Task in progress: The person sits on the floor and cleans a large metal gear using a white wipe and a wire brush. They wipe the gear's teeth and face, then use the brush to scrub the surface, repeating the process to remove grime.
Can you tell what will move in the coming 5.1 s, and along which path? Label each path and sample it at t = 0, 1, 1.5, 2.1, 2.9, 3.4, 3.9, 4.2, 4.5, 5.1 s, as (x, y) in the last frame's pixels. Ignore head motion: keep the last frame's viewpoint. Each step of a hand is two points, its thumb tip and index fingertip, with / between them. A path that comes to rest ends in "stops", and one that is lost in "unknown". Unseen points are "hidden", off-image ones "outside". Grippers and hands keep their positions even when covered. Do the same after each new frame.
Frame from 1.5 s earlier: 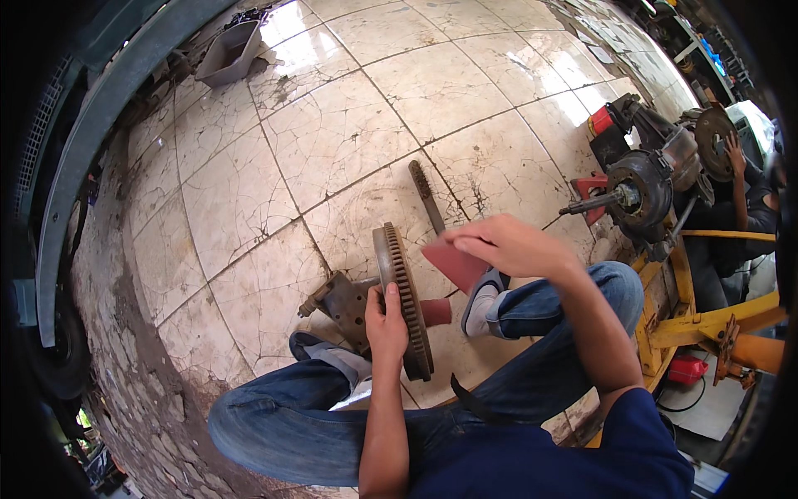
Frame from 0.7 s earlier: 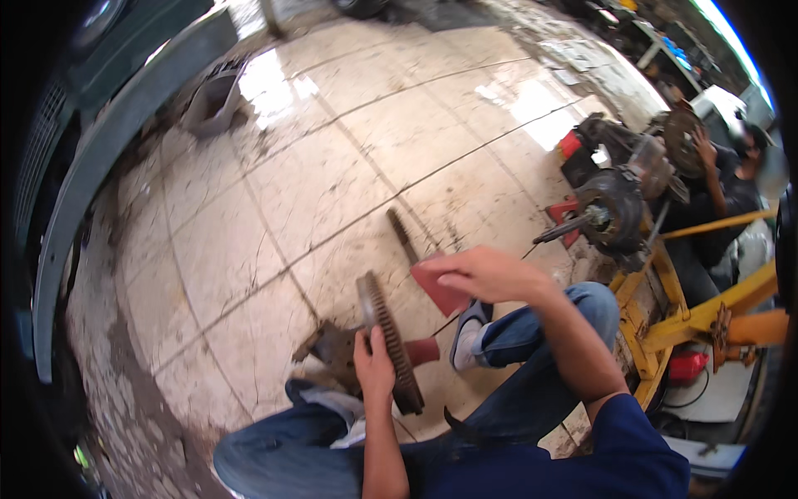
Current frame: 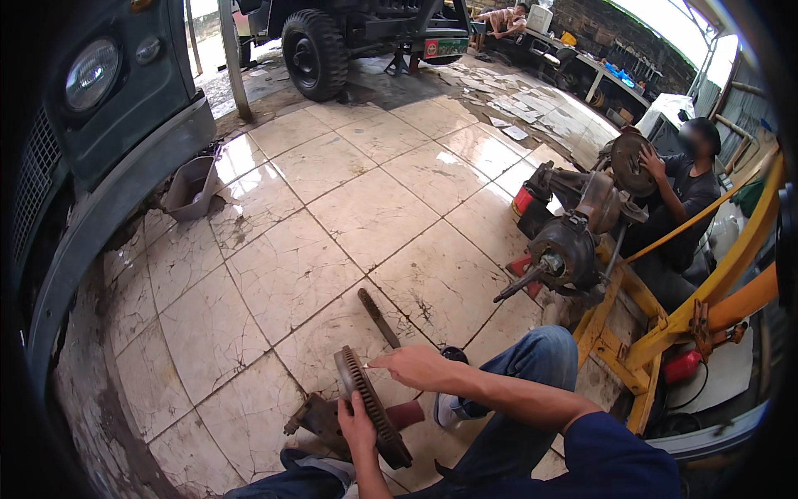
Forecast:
right hand: (393, 372)/(368, 363) (382, 383)/(354, 378) (388, 385)/(364, 383) (386, 383)/(358, 378) (387, 381)/(358, 373) (394, 371)/(362, 363) (394, 369)/(364, 361) (397, 371)/(365, 361) (398, 367)/(364, 357) (391, 371)/(361, 366)

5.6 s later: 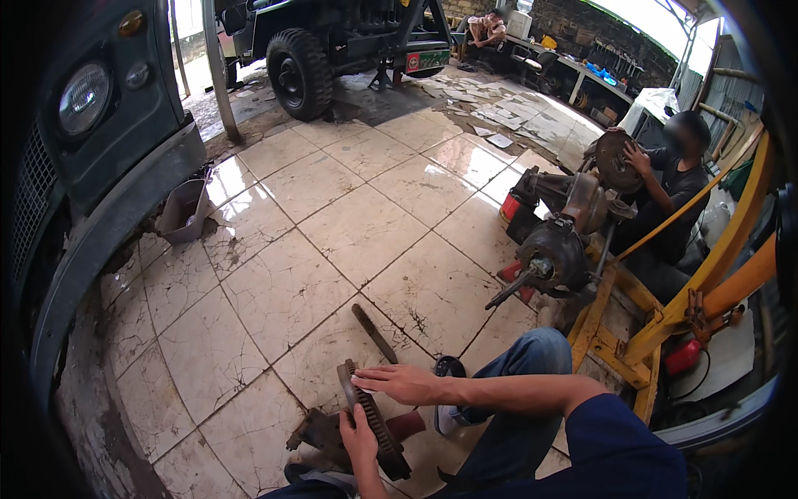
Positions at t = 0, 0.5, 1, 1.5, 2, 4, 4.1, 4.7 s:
red sandpaper sheet with white backing: (370, 383) (370, 384) (377, 379) (381, 393) (382, 393) (393, 386) (393, 385) (385, 385)
right hand: (383, 388)/(354, 380) (382, 391)/(352, 377) (397, 381)/(364, 378) (403, 392)/(371, 393) (400, 395)/(372, 394) (407, 380)/(377, 394) stops

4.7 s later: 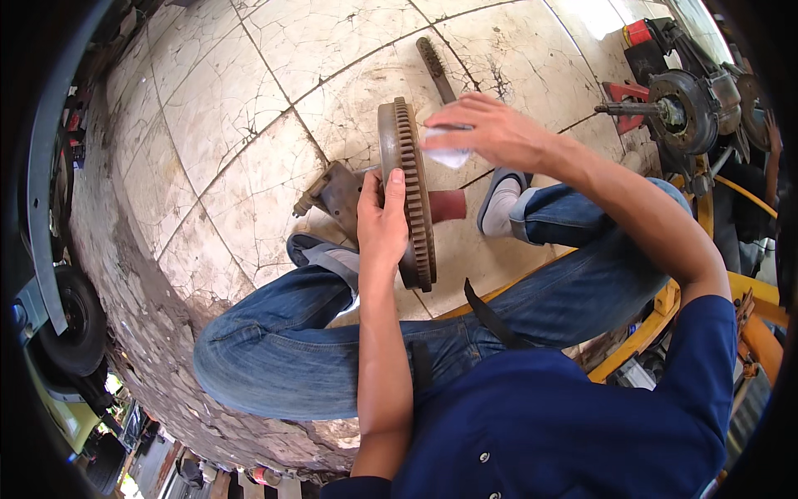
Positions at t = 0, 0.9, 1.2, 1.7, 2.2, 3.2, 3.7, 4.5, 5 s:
red sandpaper sheet with white backing: (448, 145) (449, 136) (449, 130) (451, 154) (455, 152) (453, 150) (454, 147) (459, 165) (450, 150)
left hand: (393, 167)/(401, 173) (405, 166)/(411, 179) (404, 165)/(409, 179) (401, 157)/(408, 171) (405, 163)/(411, 175) (407, 161)/(418, 174) (409, 161)/(412, 170) (412, 165)/(414, 173) (404, 161)/(413, 173)
right hand: (472, 142)/(425, 152) (477, 135)/(429, 137) (472, 132)/(428, 129) (473, 152)/(428, 151) (478, 149)/(430, 154) (477, 150)/(431, 148) (479, 145)/(432, 141) (478, 152)/(433, 148) (475, 145)/(428, 141)

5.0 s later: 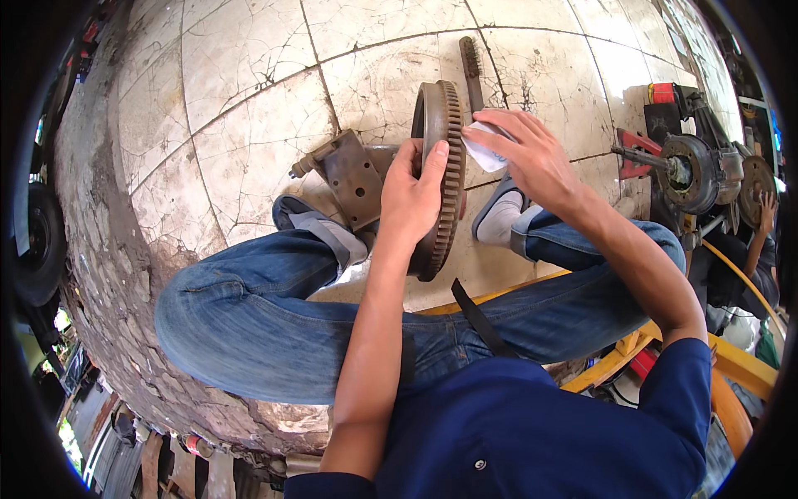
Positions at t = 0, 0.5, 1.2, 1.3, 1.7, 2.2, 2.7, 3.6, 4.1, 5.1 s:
red sandpaper sheet with white backing: (486, 146) (477, 176) (474, 166) (476, 188) (480, 151) (479, 185) (480, 201) (485, 184) (479, 203) (478, 167)
left hand: (443, 143)/(443, 158) (427, 141)/(427, 157) (426, 136)/(427, 158) (428, 140)/(426, 159) (432, 140)/(430, 160) (431, 138)/(430, 155) (433, 144)/(431, 162) (438, 145)/(435, 161) (430, 141)/(429, 158) (431, 142)/(433, 160)
right hand: (509, 149)/(470, 131) (495, 172)/(457, 157) (491, 167)/(452, 155) (492, 177)/(454, 169) (496, 161)/(457, 146) (496, 178)/(457, 166) (496, 200)/(458, 187) (499, 181)/(462, 173) (493, 193)/(459, 182) (497, 172)/(461, 151)

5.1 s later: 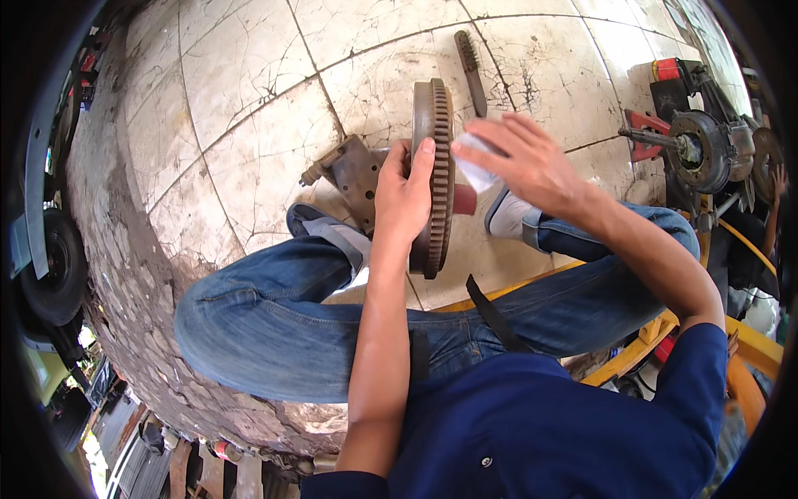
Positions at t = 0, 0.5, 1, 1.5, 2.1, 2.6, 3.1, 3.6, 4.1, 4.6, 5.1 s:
red sandpaper sheet with white backing: (478, 162) (474, 169) (476, 168) (484, 161) (480, 154) (477, 121) (479, 125) (477, 114) (475, 116) (487, 130) (494, 133)
left hand: (428, 142)/(433, 159) (421, 139)/(428, 155) (423, 144)/(428, 162) (434, 150)/(435, 165) (439, 150)/(440, 166) (446, 146)/(447, 159) (445, 146)/(445, 158) (452, 146)/(452, 156) (448, 150)/(445, 160) (446, 145)/(448, 155) (441, 147)/(442, 157)
right hand: (498, 166)/(457, 148) (490, 170)/(452, 154) (492, 170)/(452, 154) (503, 157)/(462, 147) (502, 163)/(470, 135) (500, 131)/(467, 102) (496, 136)/(469, 105) (491, 123)/(469, 95) (484, 138)/(470, 104) (479, 136)/(472, 112) (492, 103)/(477, 104)

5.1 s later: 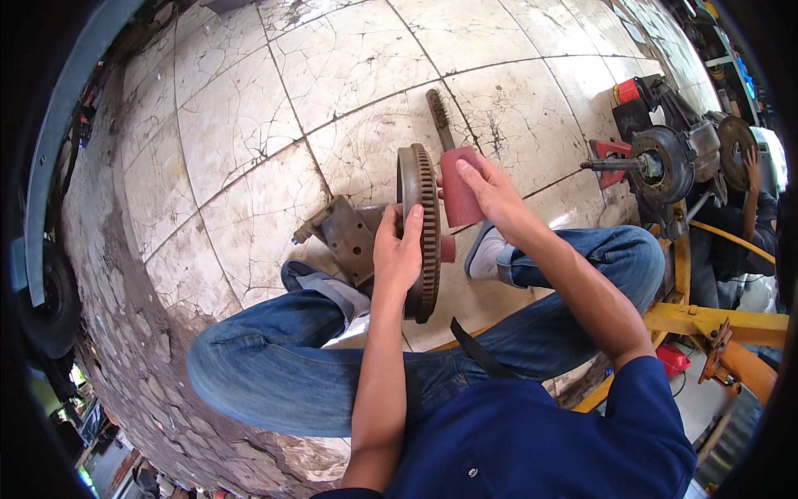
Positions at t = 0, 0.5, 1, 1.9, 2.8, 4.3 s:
red sandpaper sheet with white backing: (463, 187) (464, 184) (447, 202) (456, 197) (447, 220) (446, 228)
left hand: (417, 204)/(419, 212) (415, 205)/(418, 217) (415, 206)/(414, 212) (395, 203)/(399, 207) (400, 207)/(403, 210) (401, 210)/(405, 214)
right hand: (458, 161)/(447, 162) (467, 159)/(453, 157) (461, 214)/(453, 209) (469, 211)/(431, 218) (457, 234)/(429, 234) (458, 245)/(435, 246)

